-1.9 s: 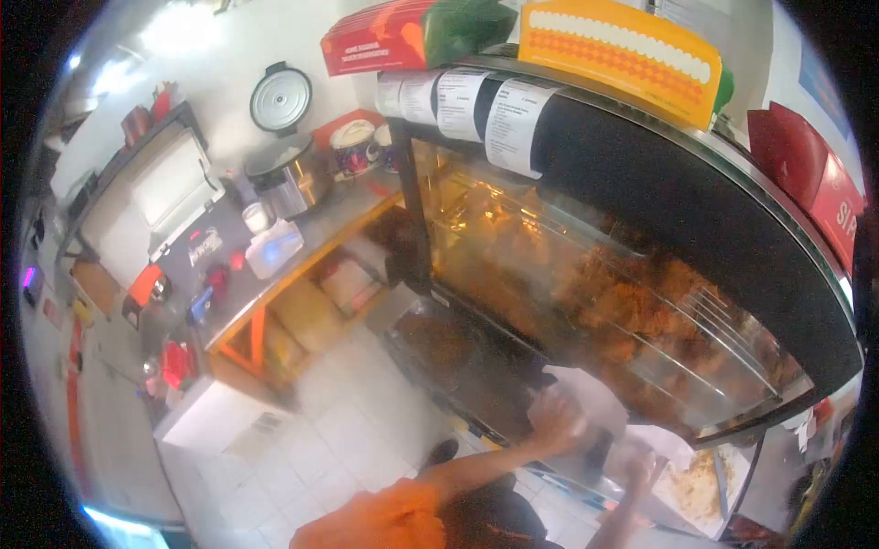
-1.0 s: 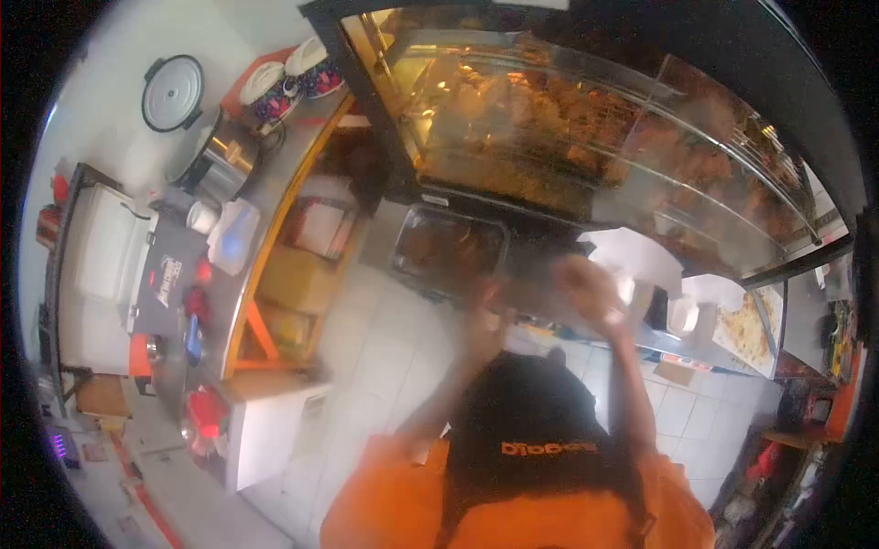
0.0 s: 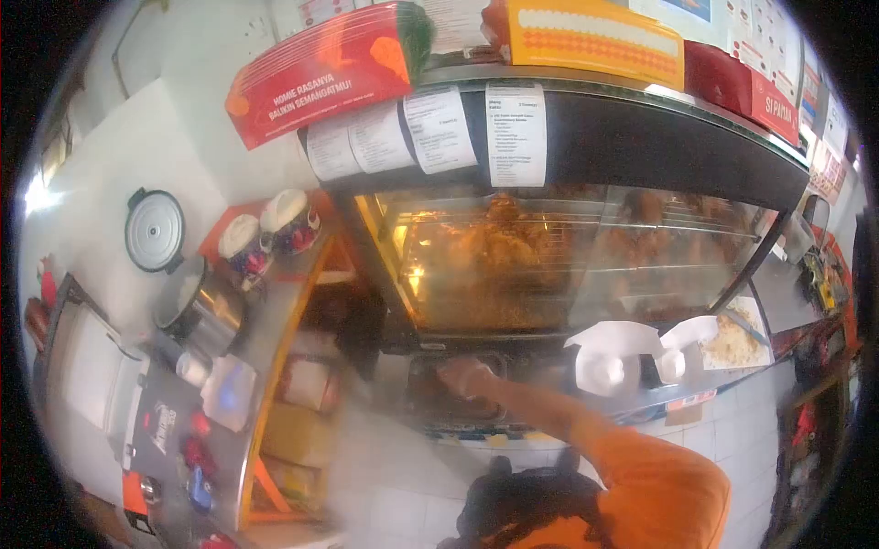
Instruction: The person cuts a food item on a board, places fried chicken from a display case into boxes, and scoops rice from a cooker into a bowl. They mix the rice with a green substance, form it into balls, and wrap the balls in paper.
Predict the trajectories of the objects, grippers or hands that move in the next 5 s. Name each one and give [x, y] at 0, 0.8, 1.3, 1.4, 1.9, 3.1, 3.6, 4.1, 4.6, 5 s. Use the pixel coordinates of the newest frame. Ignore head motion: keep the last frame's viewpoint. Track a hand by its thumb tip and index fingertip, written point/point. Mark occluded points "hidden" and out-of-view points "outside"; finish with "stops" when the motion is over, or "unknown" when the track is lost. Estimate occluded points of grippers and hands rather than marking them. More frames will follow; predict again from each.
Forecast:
round brown patty: hidden [741, 372] [746, 328] [746, 334] [752, 331] [748, 333] [751, 329] [747, 330] stops
blue-handled knife: [746, 329] [746, 329] [746, 329] [746, 329] [747, 325] [748, 346] [749, 346] [745, 343] [734, 351] [743, 315]
left hand: [437, 507]/[439, 509] [488, 490]/[491, 486] [650, 464]/[642, 456] [690, 441]/[681, 433] [750, 345]/[749, 321] [741, 333]/[746, 322] [743, 328]/[750, 314] [738, 326]/[745, 313] [730, 336]/[737, 318] [737, 365]/[742, 343]
right hand: [454, 384]/[452, 374] [741, 360]/[736, 369] [745, 336]/[748, 329] [748, 340]/[751, 330] [763, 334]/[763, 335] [762, 347]/[763, 353] [762, 345]/[763, 353] [759, 341]/[760, 350] [749, 351]/[750, 357] [759, 325]/[760, 321]

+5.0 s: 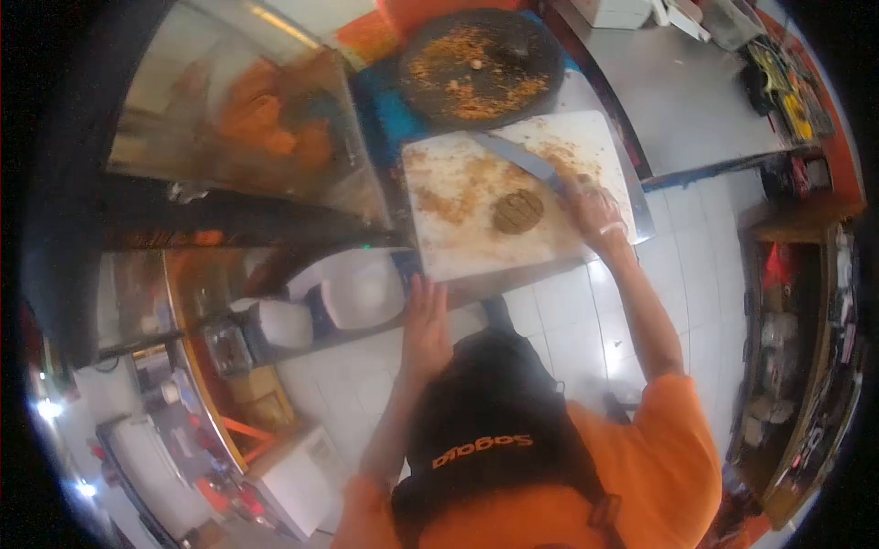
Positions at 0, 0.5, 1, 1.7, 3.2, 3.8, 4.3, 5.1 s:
round brown patty: [518, 211] [497, 219] [386, 285] stops
blue-handled knife: [536, 166] [520, 180] [520, 180] [520, 180] hidden hidden hidden [526, 162]
golden fried chicken fillet: hidden hidden hidden hidden hidden hidden [237, 255] [501, 219]
sliding glass display door: hidden [246, 209] [246, 209] [242, 187] [203, 223] [203, 223] [203, 223] hidden
left hand: [431, 322]/[436, 283] [329, 412]/[321, 395] [313, 387]/[311, 372] [292, 428]/[285, 418] [306, 417]/[303, 408] [338, 447]/[335, 440] [306, 416]/[305, 408] [494, 246]/[484, 219]
right hand: [558, 197]/[569, 183] [486, 225]/[492, 216] [360, 289]/[371, 269] [222, 277]/[218, 254] [162, 192]/[153, 162] [119, 245]/[110, 216] [198, 337]/[187, 299] [558, 183]/[554, 170]

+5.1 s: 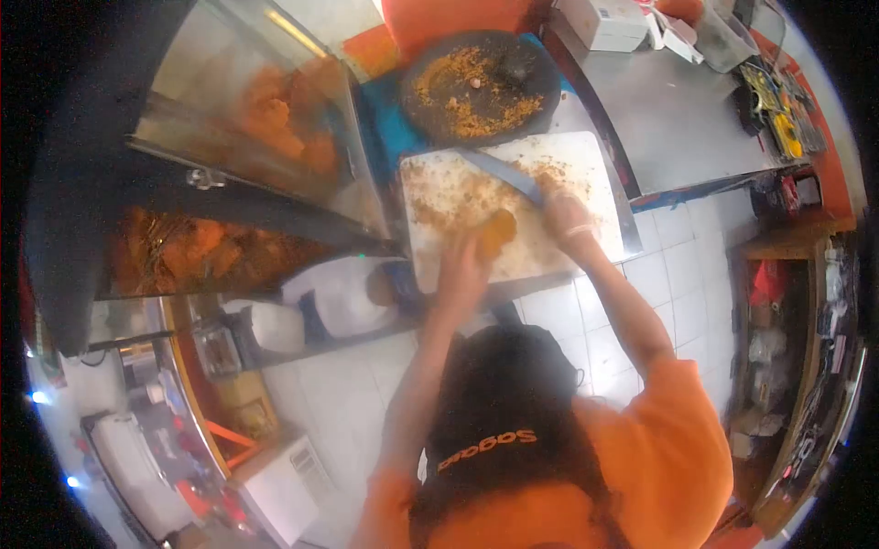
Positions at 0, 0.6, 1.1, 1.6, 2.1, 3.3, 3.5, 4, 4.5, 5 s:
blue-handled knife: [519, 180] [526, 240] [519, 250] [512, 253] [508, 257] [531, 216] [532, 208] [534, 191] [536, 176] [536, 176]
golden fried chicken fillet: [493, 233] [510, 228] [509, 228] [509, 229] [509, 229] [513, 227] [506, 237] [511, 238] [497, 250] [502, 251]
left hand: [485, 258]/[477, 232] [488, 247]/[496, 205] [484, 255]/[487, 209] [475, 268]/[481, 219] [475, 269]/[481, 223] [501, 219]/[510, 175] [508, 224]/[518, 184] [500, 223]/[503, 179] [461, 309]/[446, 280] [479, 259]/[466, 246]
right hand: [549, 200]/[546, 187] [540, 251]/[556, 257] [534, 257]/[548, 262] [528, 263]/[544, 264] [531, 266]/[544, 265] [555, 225]/[566, 225] [551, 238]/[545, 229] [545, 219]/[548, 220] [513, 242]/[520, 235] [506, 273]/[509, 258]

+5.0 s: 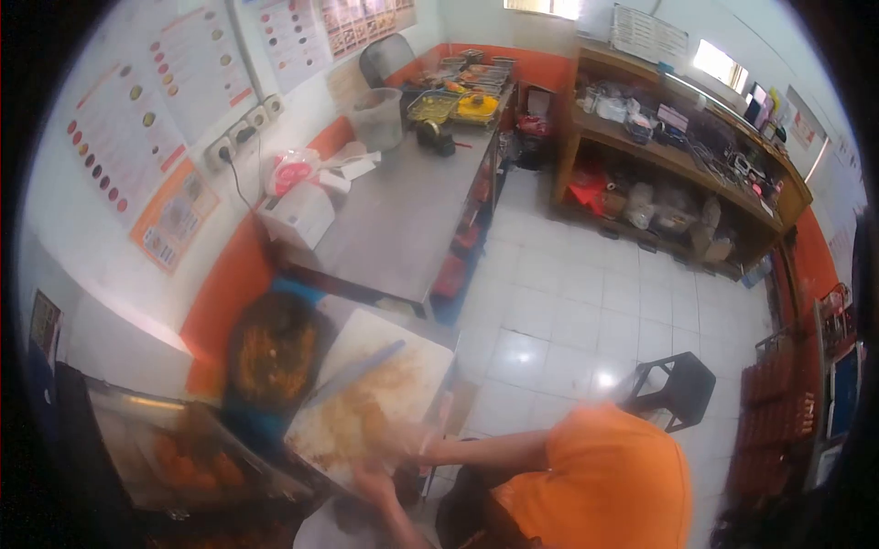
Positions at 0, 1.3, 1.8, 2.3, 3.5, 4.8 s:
golden fried chicken fillet: [380, 436] [382, 434] [372, 440] [379, 434] [341, 447] hidden
left hand: [374, 454]/[362, 454] [371, 482]/[348, 474] [416, 489]/[405, 480] [423, 472]/[411, 462] [408, 511]/[398, 511] outside
right hand: [389, 447]/[381, 438] [372, 447]/[371, 436] [385, 451]/[376, 445] [376, 448]/[349, 422] [334, 469]/[320, 450] outside

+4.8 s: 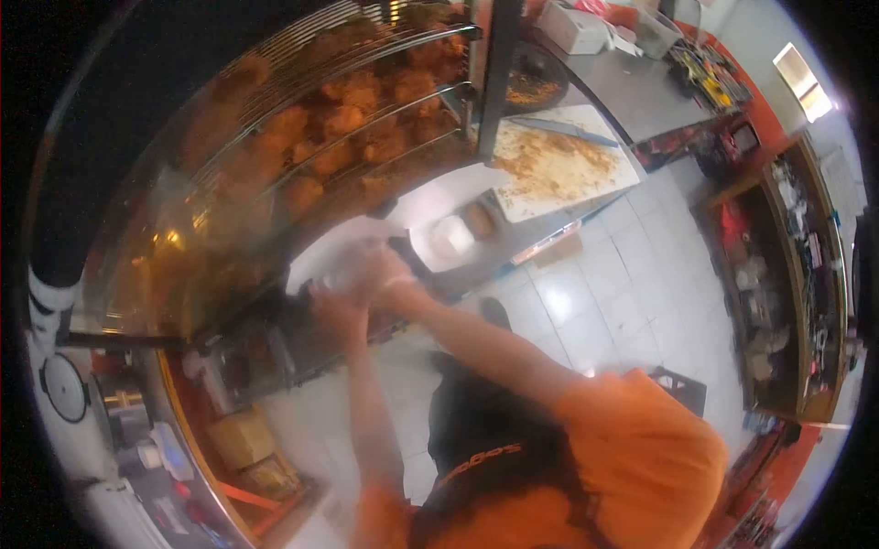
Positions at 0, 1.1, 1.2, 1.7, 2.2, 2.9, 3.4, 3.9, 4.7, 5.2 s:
white-lined takeaway box with rice: [336, 261] [346, 276] [346, 276] [340, 277] [330, 285] [330, 285] [340, 270] [382, 282] [607, 73] [632, 59]
white-lined takeaway box with rice: [450, 220] [450, 220] [450, 220] [450, 220] [450, 220] [450, 220] [452, 222] [497, 249] [708, 157] [654, 87]
round brown patty: [478, 220] [478, 220] [478, 220] [478, 220] [478, 220] [478, 220] hidden hidden [717, 169] [662, 92]
golden fried chicken fillet: hidden [380, 275] [380, 275] [380, 275] [380, 275] [380, 275] [379, 276] [502, 170] [621, 81] [642, 68]
long white order receipt: hidden hidden hidden [46, 286] [46, 286] [218, 418] hidden hidden [614, 111] [627, 66]
left hand: [365, 292]/[322, 275] [363, 365]/[345, 358] [359, 328]/[338, 321] [339, 310]/[321, 298] [338, 436]/[337, 421] [265, 399]/[264, 377] [319, 280]/[308, 282] [431, 226]/[417, 222] [592, 83]/[582, 82] [618, 66]/[611, 72]
right hand: [364, 288]/[365, 257] [475, 224]/[473, 212] [415, 261]/[412, 246] [362, 288]/[373, 283] [174, 276]/[181, 250] [271, 411]/[273, 396] [482, 218]/[490, 213] [540, 230]/[537, 228] [720, 163]/[717, 161] [668, 88]/[666, 91]

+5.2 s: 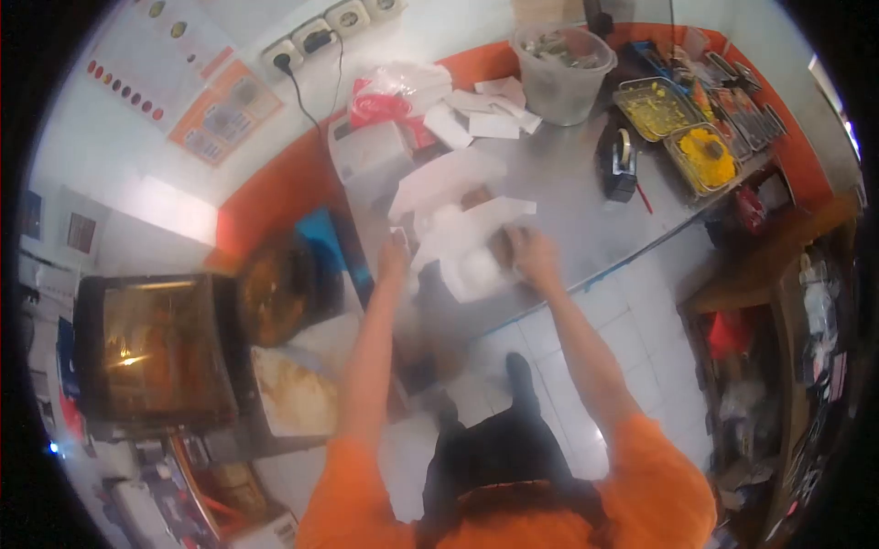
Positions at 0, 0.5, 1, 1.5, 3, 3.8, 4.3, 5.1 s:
sliding glass display door: hidden hidden hidden hidden [164, 392] [183, 366] stops
long white order receipt: [398, 237] [551, 283] [529, 298] hidden hidden hidden hidden hidden
left hand: [400, 230]/[402, 236] [501, 302]/[490, 289] [473, 327]/[459, 305] [359, 523]/[352, 513] [147, 451]/[134, 445] [124, 508]/[117, 502] [83, 452]/[76, 444] unknown
right hand: [518, 235]/[522, 235] [544, 298]/[549, 296] [546, 281]/[554, 275] [305, 467]/[317, 462] [155, 423]/[157, 416] [167, 468]/[173, 463] [211, 500]/[215, 496] [200, 528]/[200, 525]

